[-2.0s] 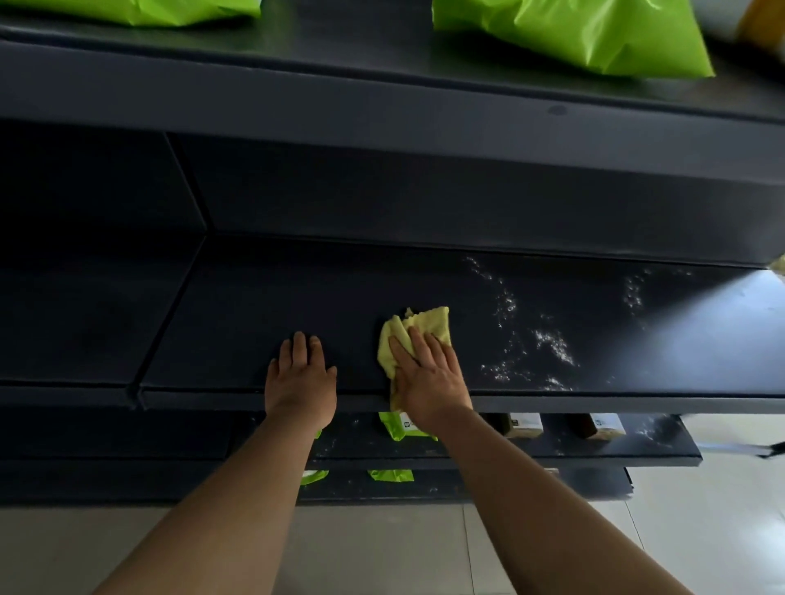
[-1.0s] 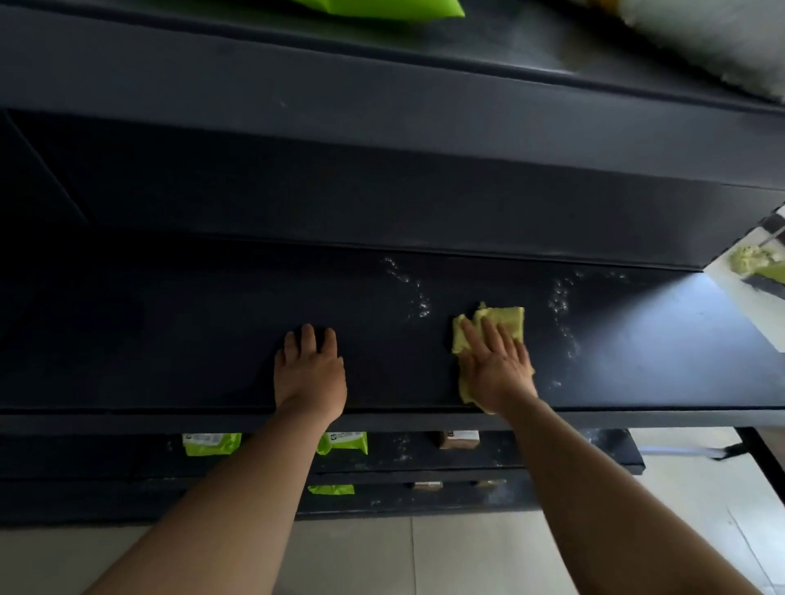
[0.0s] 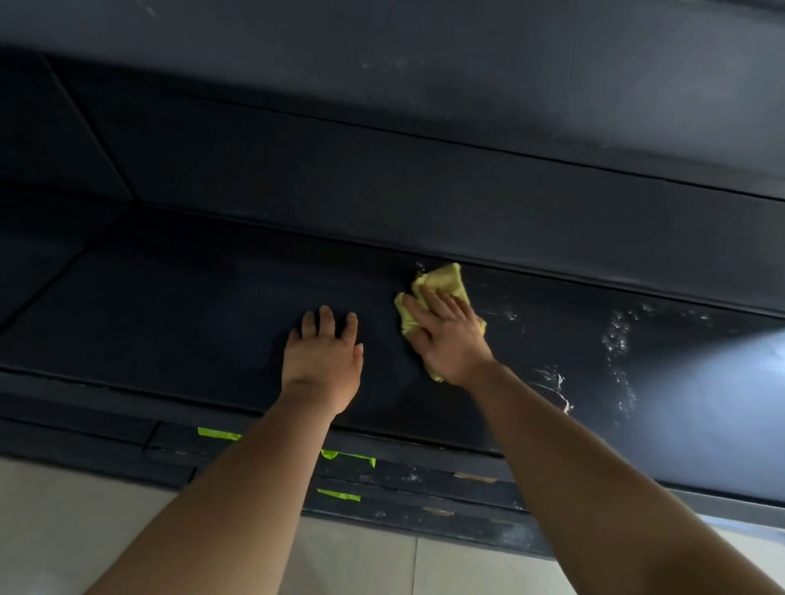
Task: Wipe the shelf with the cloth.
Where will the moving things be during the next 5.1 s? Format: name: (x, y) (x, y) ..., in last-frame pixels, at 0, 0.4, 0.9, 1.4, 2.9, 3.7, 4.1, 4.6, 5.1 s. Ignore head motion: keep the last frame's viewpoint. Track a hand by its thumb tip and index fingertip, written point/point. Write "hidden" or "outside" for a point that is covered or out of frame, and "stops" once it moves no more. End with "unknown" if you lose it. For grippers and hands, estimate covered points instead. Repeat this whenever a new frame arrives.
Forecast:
yellow-green cloth: (439, 310) (407, 274) (513, 315) (545, 363) (643, 407) (562, 344) (550, 301) (630, 350) (691, 399)
left hand: (359, 340)/(350, 306) (360, 339)/(351, 306) (364, 339)/(349, 305) (360, 364)/(351, 327) (490, 384)/(471, 354) (496, 374)/(481, 337) (497, 374)/(482, 336) (494, 376)/(479, 336) (525, 391)/(505, 351)
right hand: (411, 325)/(405, 289) (389, 282)/(382, 252) (479, 310)/(495, 282) (505, 363)/(524, 330) (637, 434)/(613, 380) (538, 356)/(526, 326) (535, 305)/(528, 276) (605, 358)/(620, 320) (665, 403)/(672, 368)

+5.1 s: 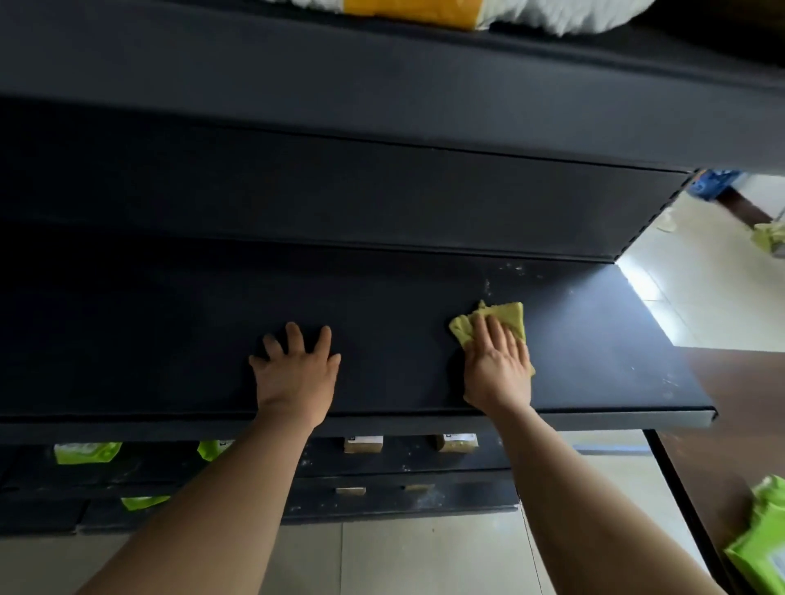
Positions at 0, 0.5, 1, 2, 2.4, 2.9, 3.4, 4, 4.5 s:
yellow-green cloth: (492, 337) (489, 347) (601, 342) (503, 300) (502, 273) (569, 307) (604, 304) (586, 274) (620, 308)
left hand: (337, 351)/(324, 319) (426, 364)/(424, 327) (458, 346)/(437, 319) (456, 339)/(438, 311) (482, 320)/(459, 295) (481, 323)/(460, 298) (546, 324)/(531, 299) stops
right hand: (471, 344)/(479, 314) (471, 366)/(470, 334) (582, 347)/(575, 321) (490, 306)/(475, 281) (490, 276)/(484, 249) (551, 306)/(552, 283) (594, 302)/(588, 290) (570, 270)/(573, 256) (602, 300)/(613, 284)

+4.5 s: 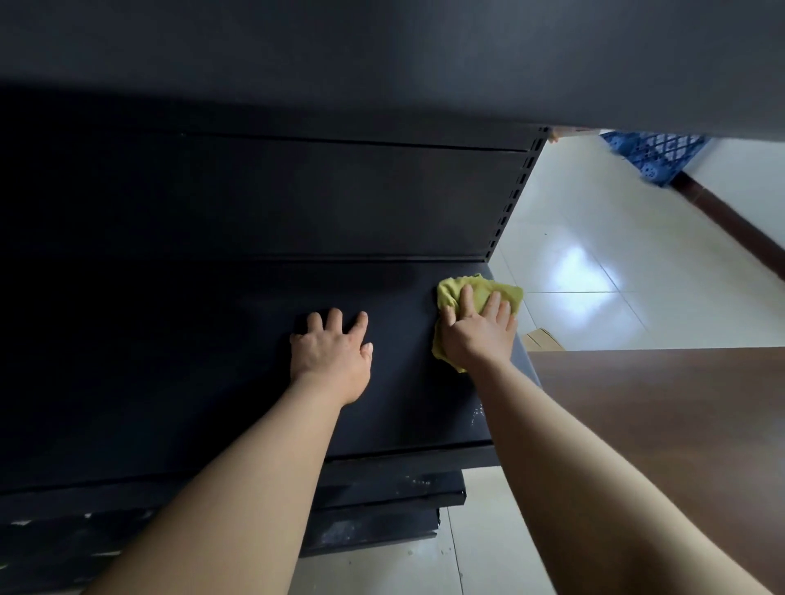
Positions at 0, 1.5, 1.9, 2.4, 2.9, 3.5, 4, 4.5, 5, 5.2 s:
yellow-green cloth: (475, 314) (465, 419) (498, 371) (482, 315) (511, 385) (324, 384) (341, 418) (521, 398) (491, 377) (489, 378)
left hand: (370, 339)/(363, 305) (293, 428)/(290, 379) (371, 391)/(357, 349) (386, 365)/(371, 327) (345, 405)/(336, 359) (135, 472)/(125, 416) (205, 471)/(208, 420) (333, 453)/(329, 420) (338, 427)/(337, 422) (360, 414)/(356, 394)
right hand: (451, 306)/(471, 286) (432, 416)/(460, 382) (480, 364)/(495, 336) (479, 305)/(485, 286) (507, 385)/(521, 354) (289, 392)/(310, 348) (312, 434)/(324, 384) (519, 398)/(519, 372) (462, 404)/(455, 349) (449, 399)/(446, 359)

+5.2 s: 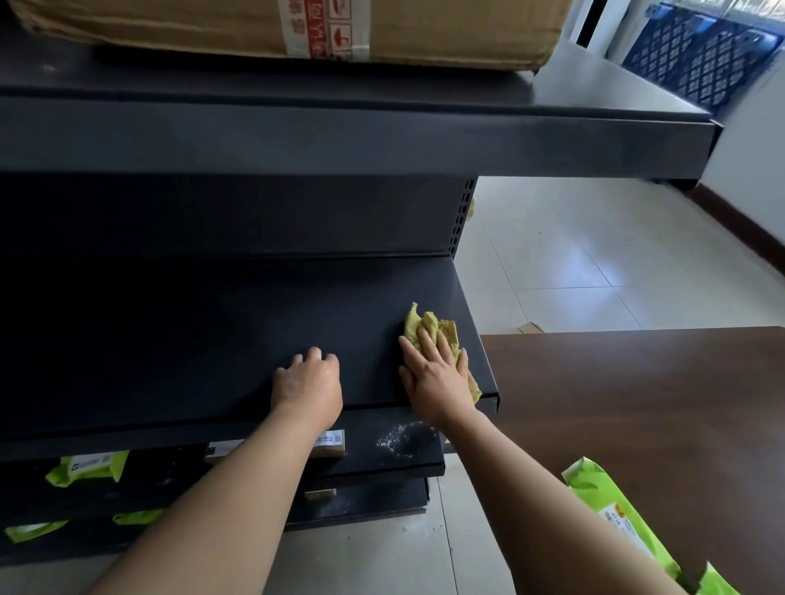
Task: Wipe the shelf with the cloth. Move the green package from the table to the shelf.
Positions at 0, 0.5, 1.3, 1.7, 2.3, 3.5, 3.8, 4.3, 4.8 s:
yellow-green cloth: (439, 348) (459, 312) (445, 356) (444, 370) stops
green plastic mailer package: (618, 518) (618, 518) (618, 518) (618, 518) (618, 518) (597, 538) (602, 557) (570, 538) (514, 485)
green plastic mailer package: (718, 581) (718, 581) (718, 581) (718, 581) (718, 581) (718, 581) outside outside (641, 558)
left hand: (330, 374)/(329, 361) (355, 361)/(341, 339) (340, 396)/(340, 385) (386, 377)/(376, 388) (581, 526)/(566, 521) (607, 549)/(586, 519) (614, 570)/(592, 531) (580, 560)/(558, 522) (511, 521)/(500, 451)
right hand: (403, 364)/(403, 333) (432, 319)/(441, 293) (416, 386)/(419, 344) (481, 438)/(487, 420) outside outside outside outside outside/(731, 562)

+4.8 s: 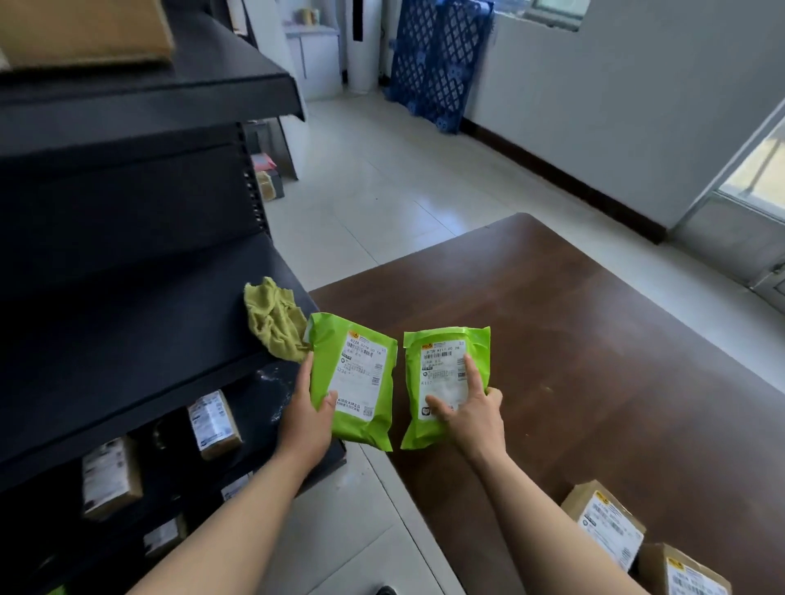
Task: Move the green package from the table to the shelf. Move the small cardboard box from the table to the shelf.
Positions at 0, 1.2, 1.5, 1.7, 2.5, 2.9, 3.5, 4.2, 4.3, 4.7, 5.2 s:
green plastic mailer package: (352, 378) outside outside outside outside outside outside outside stops
green plastic mailer package: (445, 383) outside outside outside outside outside outside outside stops
right hand: (428, 394)/(469, 350) outside outside outside outside outside outside outside outside outside outside

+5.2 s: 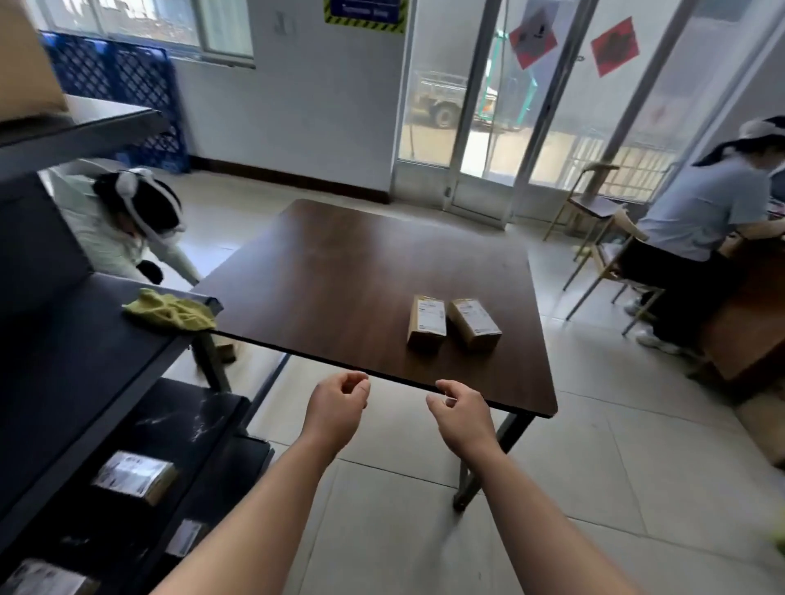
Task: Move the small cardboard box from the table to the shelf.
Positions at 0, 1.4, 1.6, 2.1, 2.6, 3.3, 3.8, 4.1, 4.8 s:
small cardboard box with label: (427, 321) (427, 321) (427, 321) (418, 322) (375, 338) (225, 488) outside outside outside
small cardboard box with label: (473, 323) (473, 323) (473, 323) (469, 320) (426, 317) (297, 398) (146, 473) (59, 453) (9, 389)
left hand: (364, 380)/(369, 378) (454, 329)/(434, 311) (452, 332)/(433, 311) (444, 327)/(419, 307) (407, 340)/(375, 323) (286, 475)/(219, 483) outside outside outside
right hand: (429, 395)/(435, 382) (489, 319)/(491, 312) (482, 321)/(486, 311) (466, 328)/(470, 306) (431, 330)/(426, 302) (311, 425)/(290, 378) (165, 511)/(132, 455) (75, 487)/(40, 438) (16, 418)/outside

